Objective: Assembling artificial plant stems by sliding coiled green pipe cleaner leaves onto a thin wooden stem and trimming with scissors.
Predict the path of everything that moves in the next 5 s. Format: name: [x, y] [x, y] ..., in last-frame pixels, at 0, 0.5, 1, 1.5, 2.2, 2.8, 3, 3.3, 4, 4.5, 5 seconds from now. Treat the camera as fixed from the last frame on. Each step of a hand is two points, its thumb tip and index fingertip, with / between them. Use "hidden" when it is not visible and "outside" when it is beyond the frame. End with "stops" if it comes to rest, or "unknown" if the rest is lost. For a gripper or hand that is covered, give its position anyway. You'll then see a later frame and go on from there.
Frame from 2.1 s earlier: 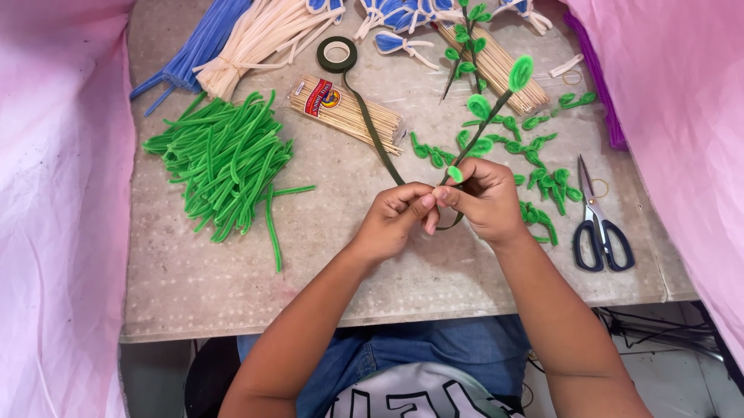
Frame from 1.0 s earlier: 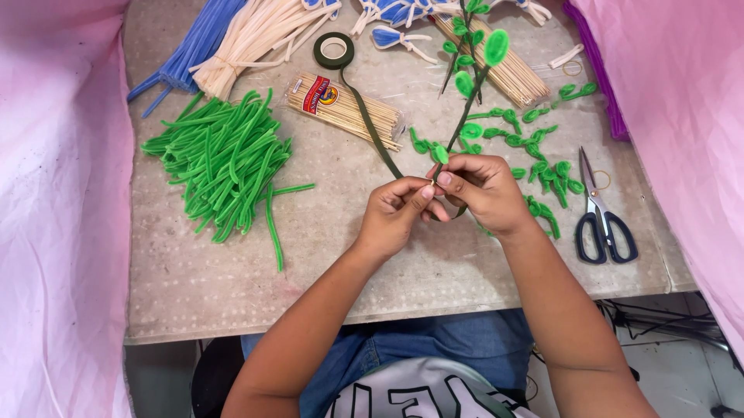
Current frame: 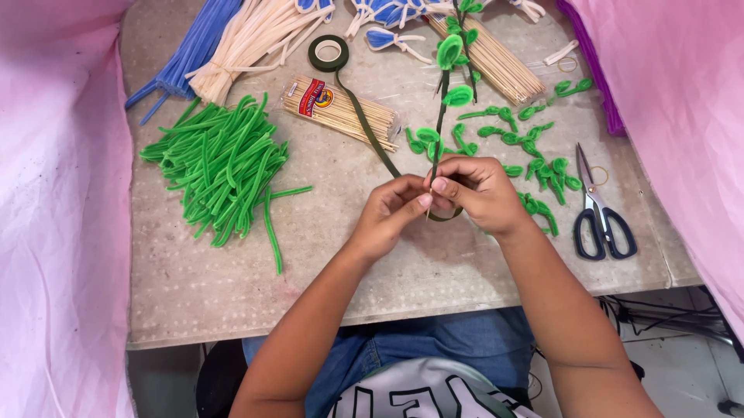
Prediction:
wooden stem with green leaves: [439, 130] [404, 147] [383, 155] [429, 119] [404, 109] [391, 96] [390, 95] [390, 95] [391, 96] [394, 104] [395, 107]
dark green floral tape strip: [374, 142] [371, 140] [370, 137] [372, 139] [375, 143] [368, 132] stops
coiled green pipe cleaner leaf: hidden hidden hidden hidden [429, 147] [429, 147] [429, 147] [429, 147] [449, 145] [458, 137] [448, 136]
left hand: [434, 197]/[442, 187] [418, 187]/[404, 164] [405, 173]/[415, 178] [435, 192]/[433, 197] [417, 178]/[415, 182] [402, 152]/[401, 157] [400, 152]/[398, 157] [400, 151]/[399, 155] [403, 153]/[401, 157] stops
right hand: [433, 181]/[428, 185] [412, 196]/[409, 198] [409, 199]/[405, 201] [425, 172]/[420, 168] [475, 168]/[476, 149] [447, 148]/[443, 142] [449, 152]/[446, 132] [459, 139]/[449, 127] [455, 156]/[454, 140] [455, 144]/[454, 125] [456, 138]/[443, 129]

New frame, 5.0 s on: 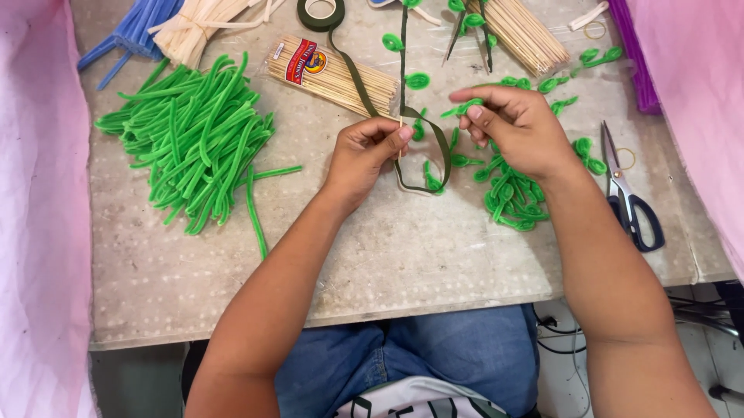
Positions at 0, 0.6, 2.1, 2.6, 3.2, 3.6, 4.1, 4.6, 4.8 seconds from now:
wooden stem with green leaves: [402, 72] [411, 69] [407, 72] [439, 71] [438, 75] [436, 74] [440, 78] [436, 73] [433, 73]
coiled green pipe cleaner leaf: [464, 109] [437, 136] [428, 135] [452, 126] [456, 131] [456, 126] [455, 123] [444, 119] [440, 120]
left hand: [413, 129]/[412, 133] [418, 134]/[418, 131] [417, 142]/[417, 145] [428, 154]/[427, 150] [427, 148]/[427, 146] [425, 146]/[426, 145] [426, 146]/[425, 145] [424, 143]/[420, 140] [423, 144]/[420, 141]
right hand: [473, 111]/[458, 100] [450, 135]/[445, 129] [425, 144]/[427, 125] [451, 123]/[448, 115] [452, 130]/[449, 122] [450, 126]/[449, 119] [458, 132]/[453, 136] [442, 126]/[450, 115] [438, 124]/[448, 109]

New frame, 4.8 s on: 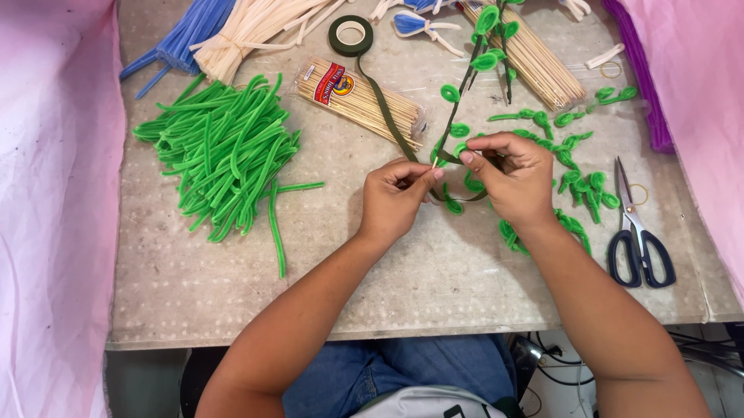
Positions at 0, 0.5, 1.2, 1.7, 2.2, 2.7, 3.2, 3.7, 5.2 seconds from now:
wooden stem with green leaves: [456, 107] [464, 111] [466, 110] [460, 106] [454, 108] [454, 111] [465, 109] [449, 114] [471, 116]
coiled green pipe cleaner leaf: [460, 151] [452, 150] [443, 152] [445, 151] [436, 151] [429, 153] [439, 153] stops
left hand: [442, 171]/[439, 168] [451, 179]/[447, 178] [450, 181]/[448, 182] [459, 177]/[456, 169] [433, 165]/[446, 176] [434, 169]/[451, 177] [448, 175]/[460, 174] [448, 179]/[455, 175] [439, 169]/[449, 176]
right hand: [458, 154]/[468, 141] [455, 152]/[464, 138] [451, 153]/[460, 146] [455, 151]/[467, 146] [446, 157]/[452, 152] [440, 159]/[444, 159] [447, 161]/[453, 161] [444, 160]/[451, 157] [454, 149]/[467, 133]

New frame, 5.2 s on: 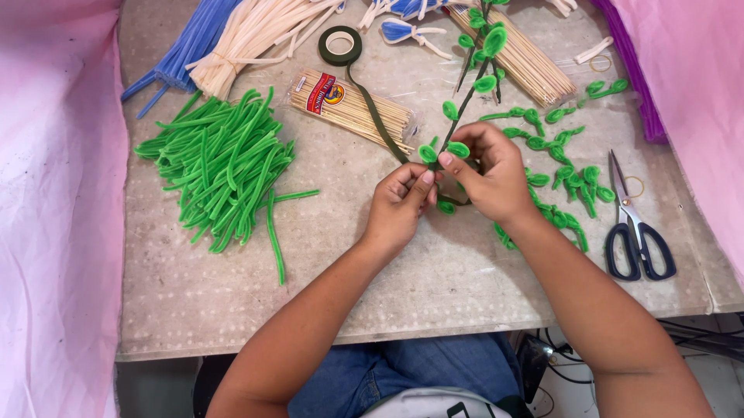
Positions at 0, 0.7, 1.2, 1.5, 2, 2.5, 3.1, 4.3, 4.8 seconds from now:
wooden stem with green leaves: [458, 118] [453, 118] [442, 110] [449, 113] [483, 141] [478, 135] [461, 122] [469, 113] [472, 113]
coiled green pipe cleaner leaf: [427, 154] [425, 153] [418, 150] [424, 153] [443, 184] [441, 170] [447, 183] [441, 133] [477, 147]
left hand: [430, 172]/[440, 178] [424, 168]/[436, 174] [418, 167]/[430, 176] [426, 171]/[436, 182] [436, 207]/[442, 230] [435, 210]/[446, 218] [430, 190]/[436, 213] [433, 177]/[442, 174] [440, 190]/[449, 195]
right hand: [443, 152]/[455, 135] [439, 155]/[446, 147] [444, 157]/[445, 162] [445, 158]/[447, 166] [441, 193]/[432, 181] [448, 192]/[442, 196] [439, 187]/[423, 172] [443, 162]/[436, 165] [446, 185]/[447, 186]

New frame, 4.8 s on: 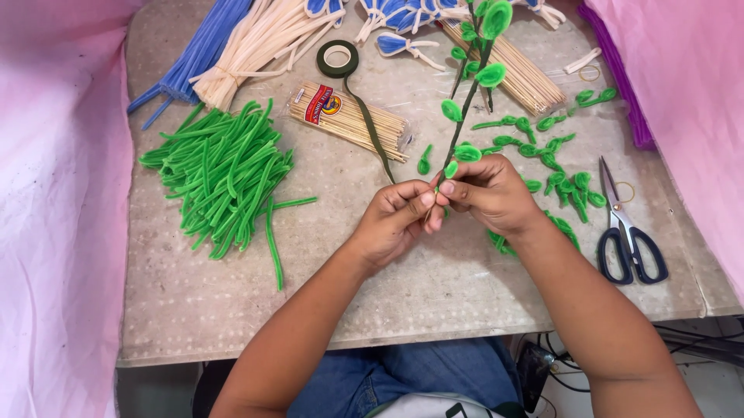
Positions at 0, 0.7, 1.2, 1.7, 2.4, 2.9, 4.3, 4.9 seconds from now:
wooden stem with green leaves: [460, 121] [458, 119] [454, 119] [452, 124] [440, 137] [423, 138] [452, 132] [421, 138]
dark green floral tape strip: [379, 149] [381, 147] [385, 149] [387, 149] [380, 143] [374, 133] [380, 146] [395, 129]
coiled green pipe cleaner leaf: [466, 153] [466, 149] [464, 151] [436, 155] [453, 170] [438, 174] [440, 163] [415, 162]
left hand: [432, 194]/[441, 200] [431, 193]/[445, 204] [441, 191]/[453, 200] [433, 192]/[451, 203] [420, 202]/[421, 184] [425, 190]/[421, 185] [434, 193]/[440, 200] [431, 201]/[428, 177]
right hand: [437, 190]/[438, 190] [441, 184]/[437, 190] [436, 186]/[439, 186] [427, 190]/[437, 197] [428, 205]/[436, 211] [421, 206]/[428, 216] [437, 187]/[434, 190] [434, 201]/[439, 203]

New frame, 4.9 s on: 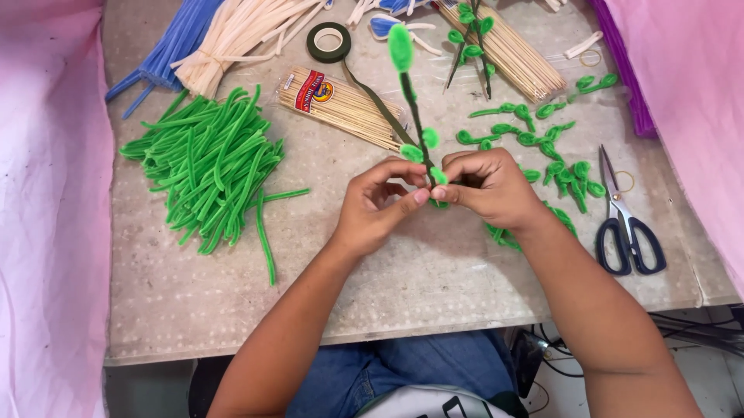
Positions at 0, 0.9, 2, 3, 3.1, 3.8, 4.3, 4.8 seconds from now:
wooden stem with green leaves: [418, 128] [418, 121] [390, 123] [401, 121] [399, 120] [388, 122] stops
dark green floral tape strip: [391, 118] [384, 122] [377, 119] [386, 131] [385, 130] [373, 109] stops
coiled green pipe cleaner leaf: [412, 153] [401, 162] [388, 155] [400, 161] [398, 160] [393, 169] stops
coiled green pipe cleaner leaf: [471, 138] [471, 138] [471, 138] [462, 138] [462, 137] [458, 150] [444, 166] [439, 172]
left hand: [429, 194]/[426, 169] [426, 186]/[423, 176] [415, 175]/[415, 179] [420, 182]/[413, 183] [417, 183]/[410, 184] [416, 183]/[405, 188] stops
right hand: [431, 194]/[437, 195] [420, 202]/[425, 201] [420, 189]/[422, 194] [456, 171]/[449, 163] [456, 172]/[448, 162] [464, 155]/[453, 141] [447, 169]/[447, 156] [440, 185]/[437, 171]

